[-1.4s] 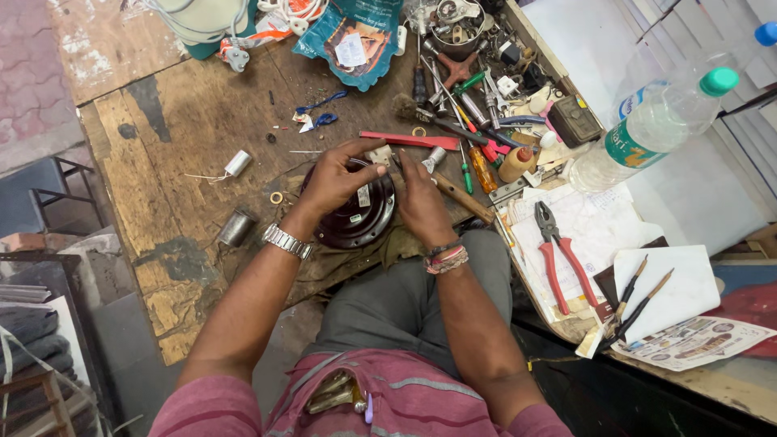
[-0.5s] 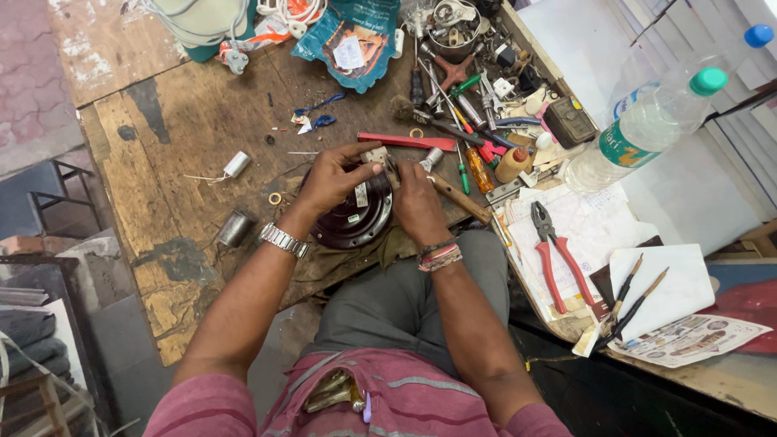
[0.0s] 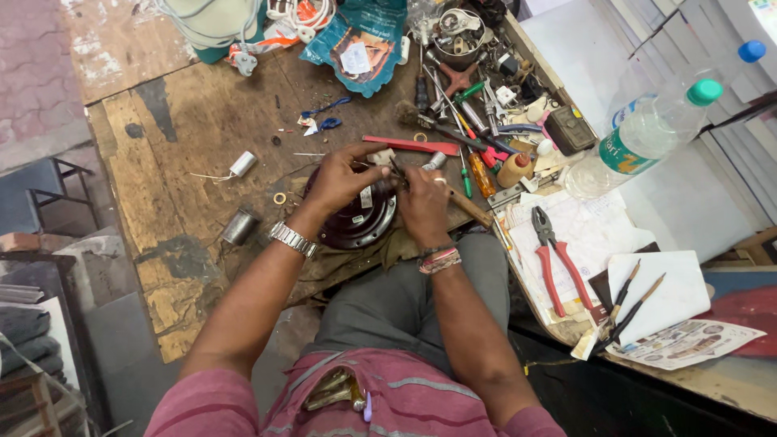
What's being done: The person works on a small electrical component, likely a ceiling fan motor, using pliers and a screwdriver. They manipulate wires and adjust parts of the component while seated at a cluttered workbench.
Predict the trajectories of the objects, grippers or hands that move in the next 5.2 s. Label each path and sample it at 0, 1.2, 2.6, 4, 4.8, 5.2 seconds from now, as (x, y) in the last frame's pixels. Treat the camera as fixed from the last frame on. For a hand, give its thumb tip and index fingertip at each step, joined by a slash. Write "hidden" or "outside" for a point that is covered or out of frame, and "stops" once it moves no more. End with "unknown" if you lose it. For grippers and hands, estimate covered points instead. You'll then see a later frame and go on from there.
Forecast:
white plastic connector with ring holder: (381, 159) (292, 211) (233, 194) (193, 219) (111, 219) (70, 220)
blue-handled wire stripper pliers: (399, 176) (320, 221) (282, 215) (242, 222) (199, 234) (167, 226)
left hand: (389, 170)/(387, 145) (296, 228)/(298, 195) (238, 223)/(229, 165) (196, 248)/(192, 191) (119, 250)/(104, 189) (84, 252)/(43, 185)
right hand: (398, 180)/(401, 164) (318, 232)/(323, 208) (278, 231)/(288, 215) (248, 248)/(247, 209) (191, 251)/(209, 235) (174, 251)/(174, 209)

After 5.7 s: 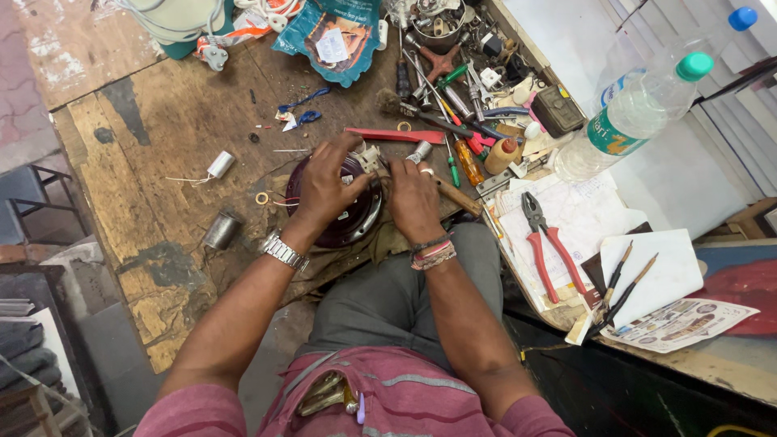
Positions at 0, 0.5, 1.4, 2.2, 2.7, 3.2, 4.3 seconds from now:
white plastic connector with ring holder: (369, 159) (367, 162) (353, 166) (352, 172) (336, 173) (326, 156) (332, 145)
blue-handled wire stripper pliers: (386, 168) (385, 170) (372, 175) (373, 184) (363, 189) (368, 186) (366, 174)
left hand: (368, 176)/(358, 139) (364, 177)/(356, 145) (352, 184)/(339, 146) (352, 190)/(340, 155) (338, 194)/(323, 154) (326, 178)/(310, 128) (335, 165)/(323, 119)
right hand: (390, 180)/(390, 158) (382, 185)/(390, 171) (373, 191)/(377, 157) (368, 194)/(373, 177) (347, 199)/(364, 188) (370, 211)/(358, 168) (373, 193)/(358, 149)

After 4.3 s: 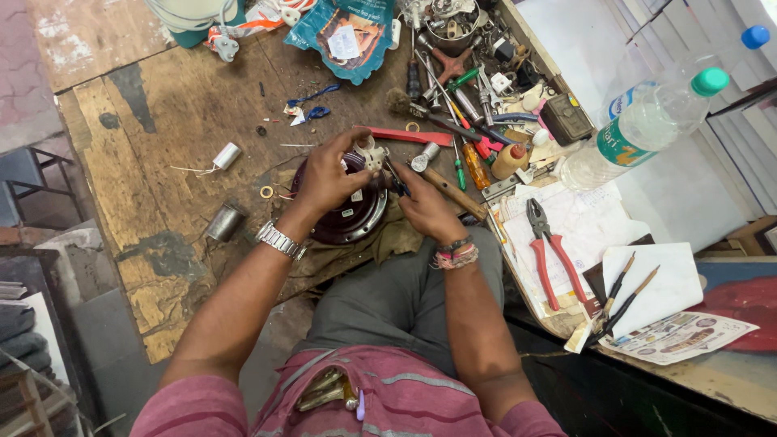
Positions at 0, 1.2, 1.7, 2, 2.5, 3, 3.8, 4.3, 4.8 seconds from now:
white plastic connector with ring holder: (371, 154) (370, 156) (373, 145) (365, 146) (361, 130) (338, 124) (376, 136) (382, 138) (380, 142)
blue-handled wire stripper pliers: (397, 181) (407, 181) (423, 169) (411, 171) (401, 169) (413, 141) (402, 169) (409, 167) (414, 161)
left hand: (372, 172)/(365, 132) (372, 176)/(359, 130) (382, 167)/(363, 120) (374, 168)/(352, 121) (368, 152)/(348, 99) (348, 148)/(324, 94) (377, 156)/(368, 108) (379, 156)/(377, 113) (376, 163)/(373, 121)
right hand: (402, 198)/(391, 159) (391, 188)/(405, 172) (404, 179)/(401, 167) (405, 184)/(404, 164) (404, 181)/(405, 162) (408, 148)/(418, 125) (405, 189)/(399, 144) (408, 176)/(404, 150) (401, 161)/(411, 159)

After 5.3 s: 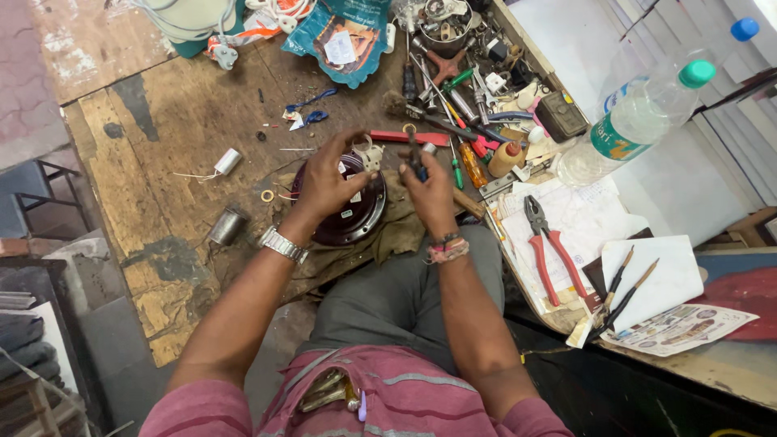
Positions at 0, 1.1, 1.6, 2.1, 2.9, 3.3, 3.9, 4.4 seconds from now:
white plastic connector with ring holder: (369, 154) (378, 146) (375, 129) (364, 119) (352, 108) (361, 108) (372, 113) (374, 119)
blue-handled wire stripper pliers: (416, 160) (427, 141) (418, 145) (418, 134) (415, 135) hidden hidden hidden
left hand: (371, 175)/(361, 131) (371, 164)/(374, 119) (374, 151)/(365, 102) (372, 147)/(345, 85) (366, 126)/(328, 78) (364, 128)/(347, 69) (365, 137)/(369, 81) (362, 139)/(377, 95)
right hand: (401, 166)/(401, 153) (408, 143)/(408, 137) (402, 156)/(412, 146) (401, 139)/(400, 135) (405, 138)/(397, 123) (411, 145)/(413, 110) (394, 154)/(389, 118) (401, 157)/(396, 125)

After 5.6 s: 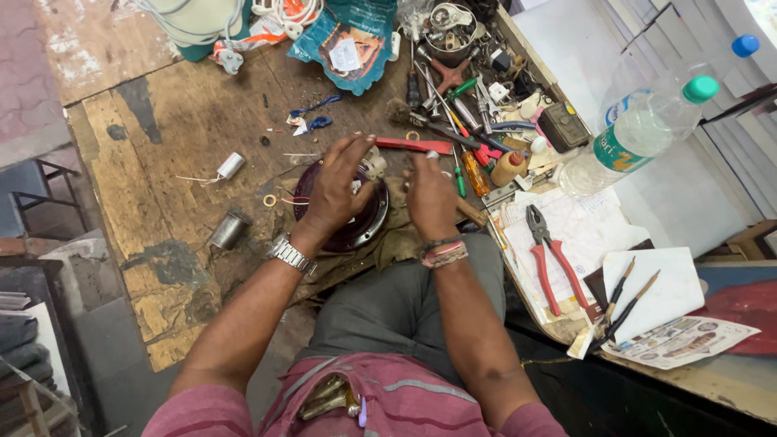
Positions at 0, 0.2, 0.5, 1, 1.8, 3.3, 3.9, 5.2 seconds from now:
white plastic connector with ring holder: (375, 164) (360, 149) (336, 129) (292, 160) hidden hidden (325, 190) (319, 191)
blue-handled wire stripper pliers: (408, 170) (427, 152) (440, 141) (438, 151) stops
left hand: (371, 183)/(371, 138) (365, 165)/(348, 129) (322, 134)/(336, 116) (293, 182)/(299, 123) (307, 182)/(332, 142) (308, 173)/(337, 137) (319, 200)/(334, 153) (310, 194)/(312, 174)
right hand: (411, 174)/(414, 160) (428, 166)/(434, 137) (419, 159)/(425, 125) (374, 169)/(373, 148) (377, 172)/(374, 156) (383, 166)/(380, 151) (401, 198)/(401, 190) (334, 205)/(336, 192)

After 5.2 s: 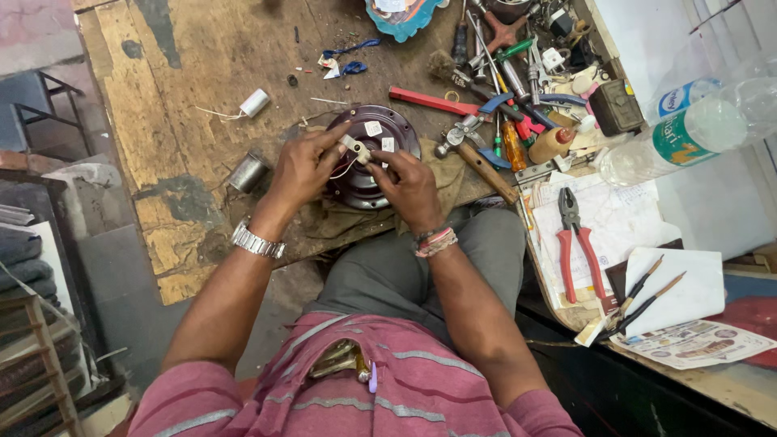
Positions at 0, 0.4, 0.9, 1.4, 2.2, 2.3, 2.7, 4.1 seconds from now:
dark maroon ceiling fan motor: (370, 155) (370, 155) (365, 154) (367, 155) (373, 133) (375, 133) (373, 136) (369, 130)
white plastic connector with ring holder: (354, 149) (347, 144) (356, 146) (362, 145) (343, 148) (345, 152) (339, 151) (336, 147)
left hand: (343, 151)/(347, 126) (353, 164)/(344, 118) (349, 156)/(324, 114) (365, 150)/(350, 143) (336, 164)/(327, 162) (339, 166)/(332, 163) (337, 167)/(330, 166) (334, 162)/(326, 164)
right hand: (369, 168)/(374, 153) (360, 164)/(364, 153) (410, 148)/(426, 155) (399, 145)/(418, 170) (373, 126)/(391, 113) (384, 157)/(388, 155) (361, 166)/(357, 182) (365, 183)/(360, 182)

